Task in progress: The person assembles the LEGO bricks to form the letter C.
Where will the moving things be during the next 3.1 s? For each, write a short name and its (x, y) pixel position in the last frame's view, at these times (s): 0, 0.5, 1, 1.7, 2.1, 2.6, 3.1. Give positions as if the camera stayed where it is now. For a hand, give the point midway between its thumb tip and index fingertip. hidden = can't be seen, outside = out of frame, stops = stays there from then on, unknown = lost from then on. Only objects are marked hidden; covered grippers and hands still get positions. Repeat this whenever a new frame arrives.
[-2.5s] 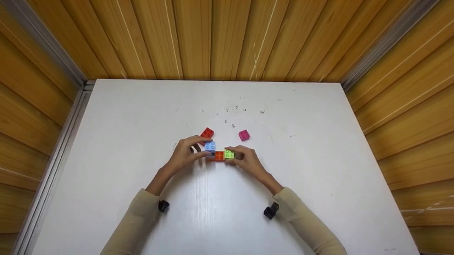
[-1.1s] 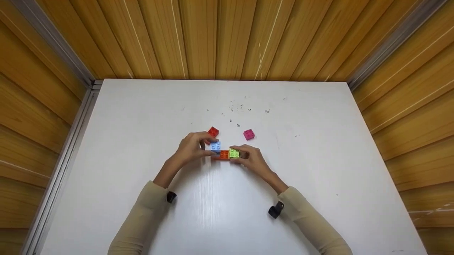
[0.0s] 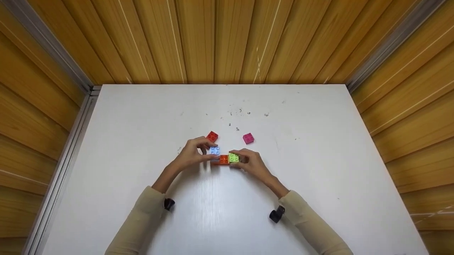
long red LEGO brick: (211, 137) (211, 137) (211, 137) (211, 137) (212, 140) (220, 140) (231, 137)
right hand: (234, 161) (234, 161) (237, 151) (214, 138) (214, 142) (224, 142) (235, 139)

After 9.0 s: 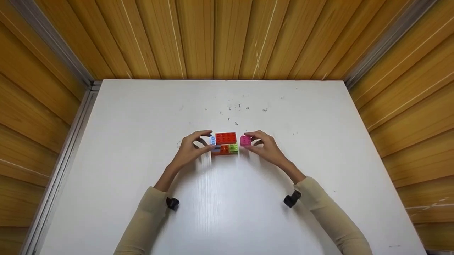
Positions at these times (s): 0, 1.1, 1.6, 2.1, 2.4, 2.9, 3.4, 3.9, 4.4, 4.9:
left hand: (217, 142) (228, 140) stops

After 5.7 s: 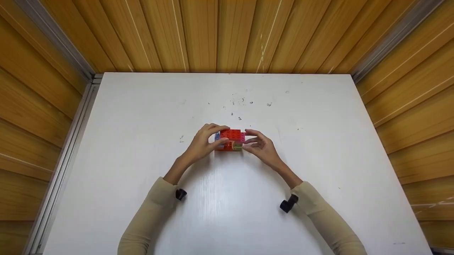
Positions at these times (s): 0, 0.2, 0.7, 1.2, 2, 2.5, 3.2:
multicolored LEGO assembly: (227, 147) (227, 146) (227, 146) (225, 147) (224, 147) (224, 148) (228, 134)
long red LEGO brick: (231, 135) (230, 135) (230, 134) (227, 126) (226, 124) (225, 127) (229, 114)
small pink LEGO brick: (242, 137) (242, 138) (242, 136) (237, 131) (235, 130) (235, 133) (238, 120)
left hand: (233, 136) (230, 137) (223, 142) (220, 137) (221, 137) (221, 143) (222, 128)
right hand: (248, 141) (248, 145) (245, 149) (243, 152) (240, 152) (240, 153) (242, 138)

